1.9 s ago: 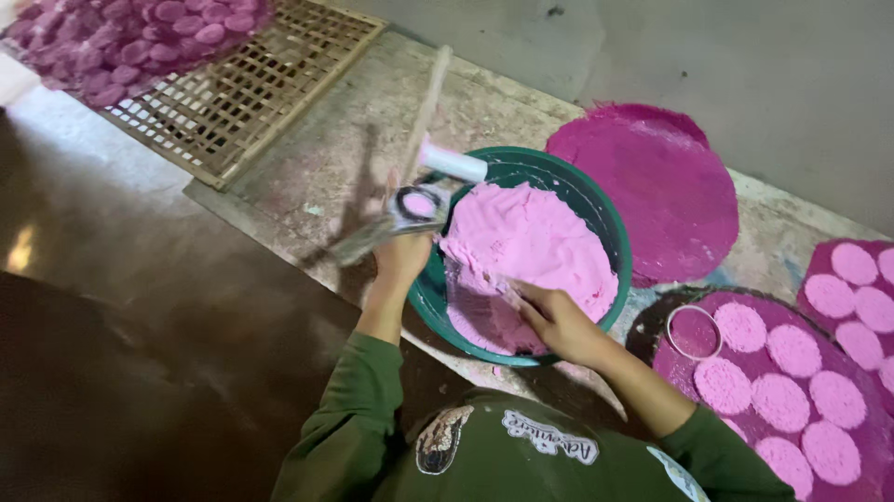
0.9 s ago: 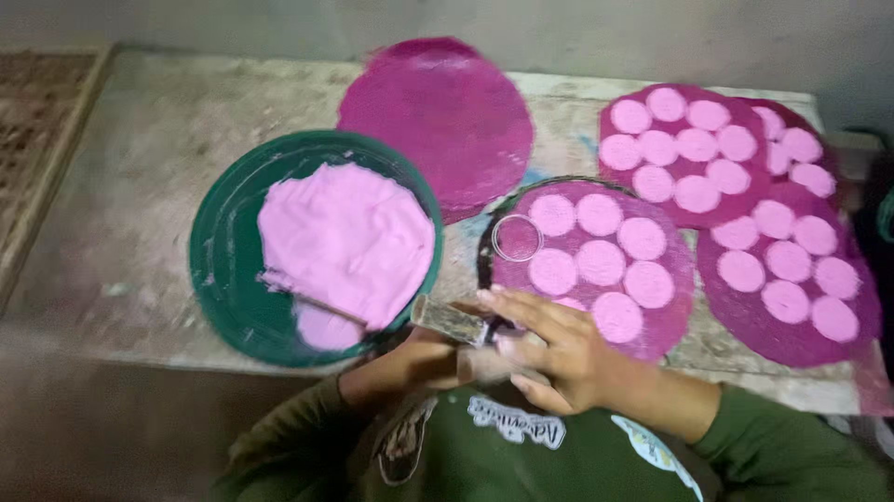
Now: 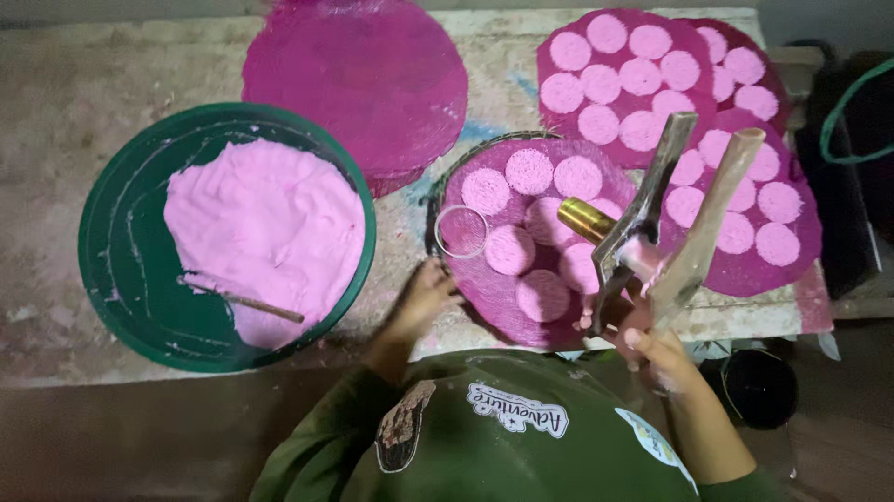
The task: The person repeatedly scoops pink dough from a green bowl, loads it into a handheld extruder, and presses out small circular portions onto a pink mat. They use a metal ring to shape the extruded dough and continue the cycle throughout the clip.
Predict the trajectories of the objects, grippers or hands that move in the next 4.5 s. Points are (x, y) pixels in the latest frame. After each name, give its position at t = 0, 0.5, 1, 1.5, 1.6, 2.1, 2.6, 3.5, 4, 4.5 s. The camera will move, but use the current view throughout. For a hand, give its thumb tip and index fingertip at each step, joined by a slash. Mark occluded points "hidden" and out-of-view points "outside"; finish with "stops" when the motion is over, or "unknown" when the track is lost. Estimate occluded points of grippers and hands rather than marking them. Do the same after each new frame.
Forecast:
wooden dough press with brass nozzle: (650, 265) (518, 277) (492, 234) (503, 235) (501, 229) (483, 240) (493, 227) (658, 234) (376, 130) (363, 147)
shaping ring: (461, 231) (461, 231) (461, 231) (461, 231) (461, 231) (461, 231) (461, 231) (453, 259) (396, 328) (414, 303)
left hand: (460, 274)/(454, 258) (398, 241)/(442, 199) (384, 174)/(399, 179) (406, 181)/(421, 187) (404, 169)/(420, 176) (391, 179)/(403, 186) (397, 164)/(410, 171) (474, 289)/(429, 234) (416, 346)/(383, 297) (432, 299)/(427, 268)
right hand: (636, 335)/(622, 294) (594, 297)/(547, 320) (547, 245)/(567, 264) (538, 251)/(559, 265) (537, 247)/(559, 255) (521, 255)/(539, 280) (525, 242)/(543, 254) (669, 291)/(625, 265) (384, 159)/(408, 137) (513, 285)/(492, 274)

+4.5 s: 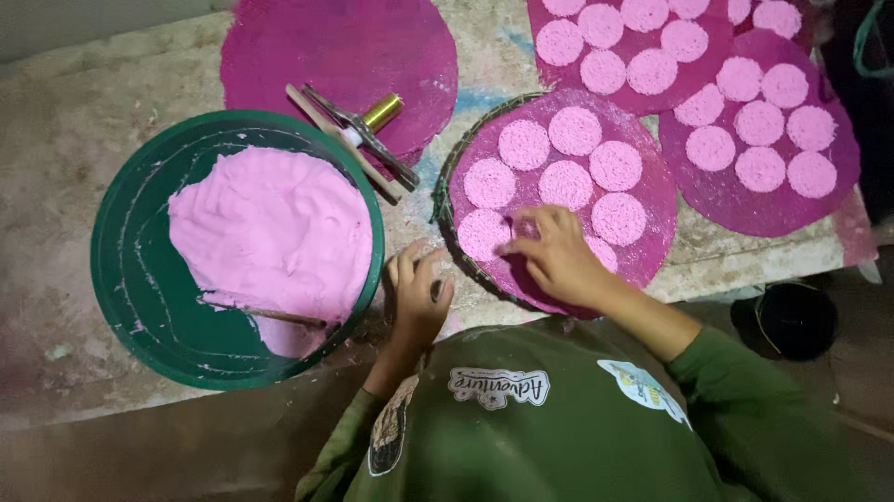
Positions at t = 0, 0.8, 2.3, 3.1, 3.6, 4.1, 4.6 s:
wooden dough press with brass nozzle: (356, 135) (356, 135) (356, 135) (356, 135) (356, 135) (374, 103) (739, 165)
shaping ring: (433, 289) (436, 274) hidden hidden (416, 307) (415, 285) (391, 119)
pink mat with dough rounds: (562, 199) (562, 199) (755, 213) (804, 195) (773, 194) stops
left hand: (450, 281)/(441, 251) (446, 254)/(446, 234) (621, 133)/(648, 106) (493, 158)/(496, 130) (429, 319)/(409, 295) (427, 308)/(419, 289) (432, 125)/(385, 81)
right hand: (531, 257)/(508, 248) (547, 259)/(533, 228) (838, 210)/(836, 208) (703, 157)/(707, 150) (395, 145)/(385, 119) (382, 139)/(397, 103) (686, 218)/(709, 193)

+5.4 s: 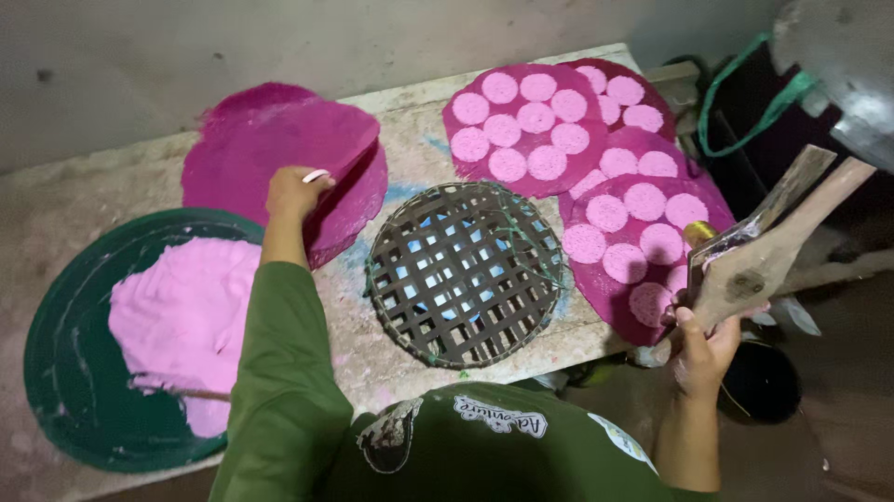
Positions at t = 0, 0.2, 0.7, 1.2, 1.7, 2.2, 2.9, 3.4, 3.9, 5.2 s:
wooden dough press with brass nozzle: (740, 272) (727, 267) (714, 256) (699, 266) (598, 251) (441, 287) (412, 283) (402, 268) (441, 220) (135, 393)
shaping ring: (316, 177) (311, 183) (400, 164) (490, 308) (429, 278) (421, 288) (409, 306) stops
round pink mesh mat: (286, 160) (285, 165) (370, 107) (458, 249) (465, 258) stops
left hand: (336, 177)/(329, 173) (325, 182)/(325, 178) (411, 174)/(407, 149) (503, 321)/(508, 307) (441, 299)/(445, 292) (346, 246)/(380, 220) (332, 254)/(348, 268) (320, 236)/(337, 252) (411, 238)/(412, 218) (200, 396)/(228, 376)
right hand: (683, 313)/(709, 283) (675, 303)/(699, 278) (667, 297)/(692, 268) (659, 313)/(675, 279) (600, 301)/(588, 284) (508, 305)/(509, 317) (450, 277)/(479, 290) (443, 270)/(458, 265) (490, 231)/(502, 224) (209, 246)/(161, 243)

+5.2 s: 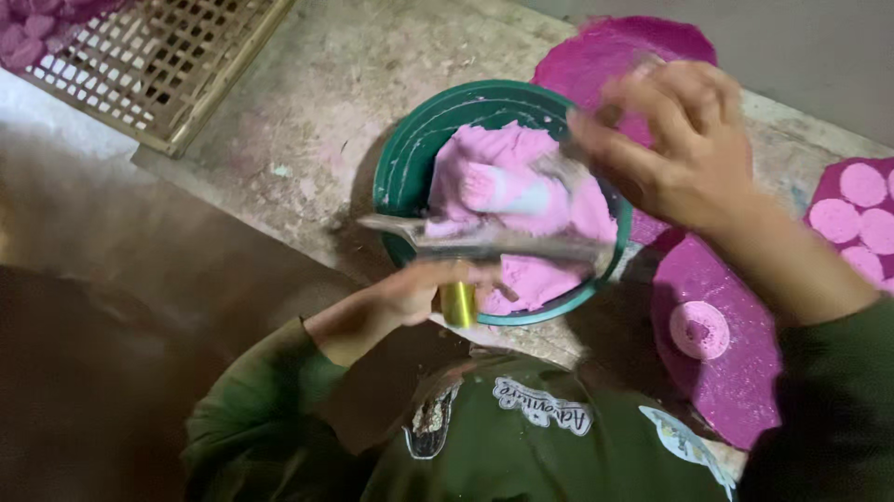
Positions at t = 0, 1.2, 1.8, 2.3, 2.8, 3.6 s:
wooden dough press with brass nozzle: (482, 240) (412, 209) (491, 212) (479, 210) (485, 215) (470, 215)
wooden-handled dough spatula: hidden (538, 268) (529, 213) (530, 211) (512, 220) (524, 222)
left hand: (474, 266)/(494, 264) (442, 205)/(420, 182) (505, 234)/(490, 178) (502, 234)/(489, 187) (496, 241)/(487, 183) (473, 221)/(472, 160)
right hand: (610, 159)/(606, 136) (539, 277)/(554, 280) (555, 224)/(544, 215) (605, 223)/(584, 205) (558, 239)/(543, 224) (611, 251)/(596, 225)

